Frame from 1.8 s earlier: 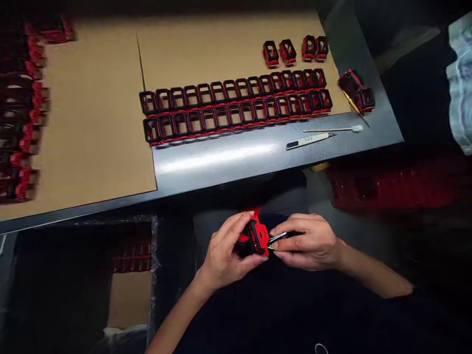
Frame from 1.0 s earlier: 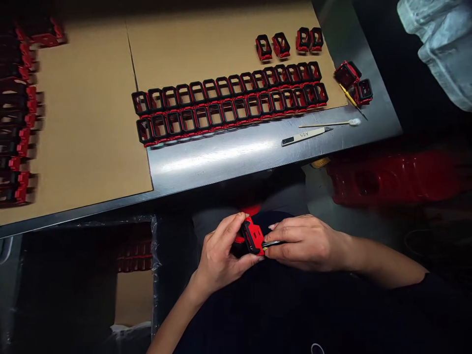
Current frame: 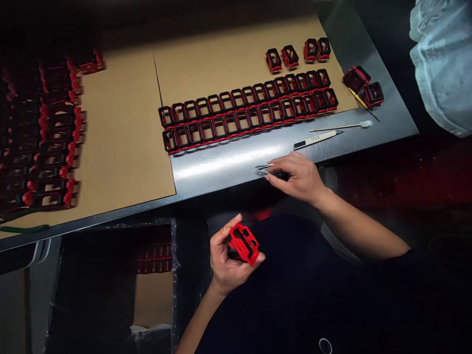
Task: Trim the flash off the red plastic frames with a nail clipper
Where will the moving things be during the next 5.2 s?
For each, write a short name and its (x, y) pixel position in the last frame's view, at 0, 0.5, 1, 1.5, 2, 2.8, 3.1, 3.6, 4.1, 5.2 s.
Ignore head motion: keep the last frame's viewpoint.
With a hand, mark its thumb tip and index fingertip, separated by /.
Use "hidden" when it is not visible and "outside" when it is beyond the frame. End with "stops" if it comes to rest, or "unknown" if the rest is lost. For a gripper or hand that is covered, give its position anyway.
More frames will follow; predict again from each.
red and black plastic frame: (243, 244) (247, 240) (252, 238) (257, 239) (258, 239) (255, 235) (255, 234) (257, 231) (253, 224) (192, 256)
metal nail clipper: (265, 170) (261, 155) stops
left hand: (264, 257)/(230, 228) (265, 254)/(227, 221) (269, 254)/(243, 219) (273, 252)/(250, 215) (273, 255)/(251, 218) (271, 255)/(248, 216) (272, 253)/(248, 214) (274, 247)/(250, 214) (261, 242)/(243, 213) (182, 270)/(190, 254)
right hand: (268, 175)/(268, 174) (263, 192)/(262, 192) (262, 209)/(264, 223) (258, 231)/(262, 228) (256, 225)/(264, 229) (262, 233)/(257, 238) (262, 234)/(259, 234) (263, 230)/(262, 231) (260, 230)/(259, 221) (190, 259)/(184, 244)

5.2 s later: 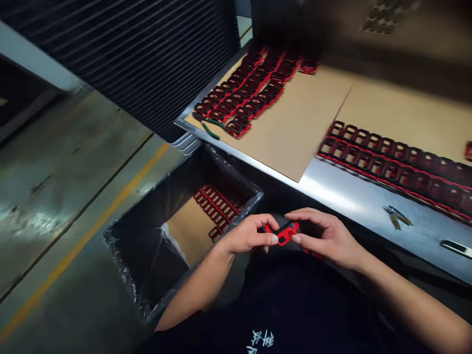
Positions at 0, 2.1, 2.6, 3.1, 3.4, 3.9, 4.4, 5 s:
red and black plastic frame: (284, 234) hidden hidden hidden (348, 253) (380, 242) (372, 246) (378, 252)
plastic-lined gray bin: (183, 228) (165, 241) (182, 256) (233, 204) stops
left hand: (274, 236)/(270, 228) (229, 238)/(233, 235) unknown
right hand: (292, 237)/(285, 220) (239, 231)/(239, 224) (258, 234)/(259, 227) (277, 260)/(273, 248) (335, 271)/(335, 262) (377, 261)/(369, 261) (378, 268)/(368, 256) (400, 261)/(371, 254)

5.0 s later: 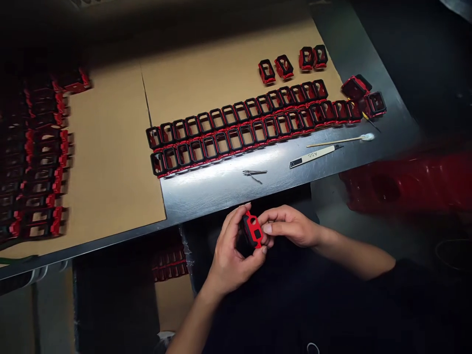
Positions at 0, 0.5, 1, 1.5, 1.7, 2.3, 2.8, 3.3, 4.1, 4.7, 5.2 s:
left hand: (260, 243)/(247, 205) (258, 247)/(248, 209) (250, 246)/(239, 211) (253, 246)/(244, 220) (254, 245)/(242, 216) (252, 246)/(235, 217) (249, 243)/(234, 214) (249, 244)/(240, 216) (251, 248)/(230, 214) (252, 248)/(230, 214) (254, 248)/(235, 214)
right hand: (262, 230)/(253, 233) (259, 224)/(256, 233) (252, 235)/(250, 233) (254, 242)/(248, 241) (253, 241)/(247, 240) (258, 226)/(250, 226) (258, 231)/(251, 227) (256, 233)/(249, 229) (252, 232)/(249, 232) (251, 243)/(247, 235) (251, 240)/(247, 233)

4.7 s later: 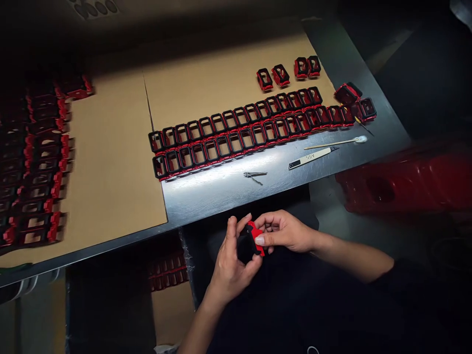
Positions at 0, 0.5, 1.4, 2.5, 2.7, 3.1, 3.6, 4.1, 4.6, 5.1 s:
red and black plastic frame: (253, 239) (253, 239) (253, 247) (260, 256) (262, 251) (267, 240) (261, 238) (257, 237) (238, 242) (240, 249)
left hand: (254, 250)/(232, 215) (256, 249)/(237, 215) (250, 261)/(247, 218) (256, 277)/(242, 227) (265, 280)/(244, 225) (271, 254)/(250, 212) (265, 249)/(238, 209) (256, 249)/(239, 213) (254, 261)/(226, 224) (257, 261)/(230, 225)
right hand: (254, 243)/(249, 236) (254, 240)/(249, 234) (256, 252)/(254, 249) (268, 260)/(259, 254) (273, 252)/(264, 249) (274, 232)/(261, 233) (267, 234)/(251, 238) (253, 238)/(254, 232) (255, 208)/(253, 206) (257, 184)/(257, 175)

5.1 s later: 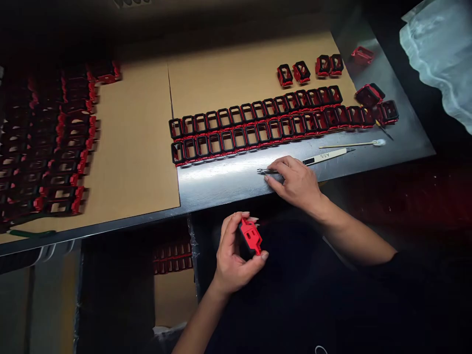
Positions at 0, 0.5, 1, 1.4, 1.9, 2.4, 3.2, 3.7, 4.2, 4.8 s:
red and black plastic frame: (250, 237) (265, 244) (270, 244) (270, 242) (268, 243) (269, 245) (247, 250) (245, 252) (247, 249) (243, 245)
metal nail clipper: (268, 172) (291, 236) (289, 245) (288, 243) (286, 244) (286, 248) (273, 229) (265, 180) (266, 175) (266, 175)
left hand: (265, 251)/(243, 213) (281, 262)/(262, 215) (284, 267)/(268, 219) (281, 263)/(266, 218) (280, 269)/(265, 219) (280, 273)/(266, 220) (263, 272)/(239, 231) (264, 270)/(234, 237) (265, 266)/(233, 234) (260, 267)/(235, 233)
right hand: (269, 178)/(270, 170) (292, 250)/(290, 241) (288, 262)/(287, 256) (287, 261)/(285, 254) (287, 263)/(285, 259) (288, 264)/(284, 263) (275, 238)/(282, 234) (266, 185)/(272, 185) (259, 255)/(251, 250) (249, 257)/(250, 249)

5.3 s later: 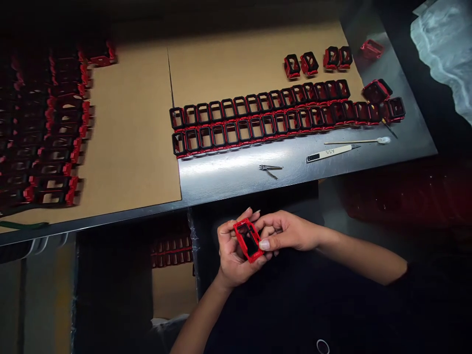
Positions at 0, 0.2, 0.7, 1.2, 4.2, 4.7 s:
red and black plastic frame: (395, 109) (395, 109) (395, 109) (395, 109) (416, 103) (279, 192)
left hand: (265, 262)/(238, 224) (263, 259)/(241, 216) (264, 255)/(242, 215) (265, 252)/(243, 213) unknown
right hand: (259, 249)/(249, 241) (258, 247)/(255, 239) (260, 235)/(257, 234) (261, 235)/(258, 231) (377, 117)/(385, 103) (269, 230)/(264, 209)

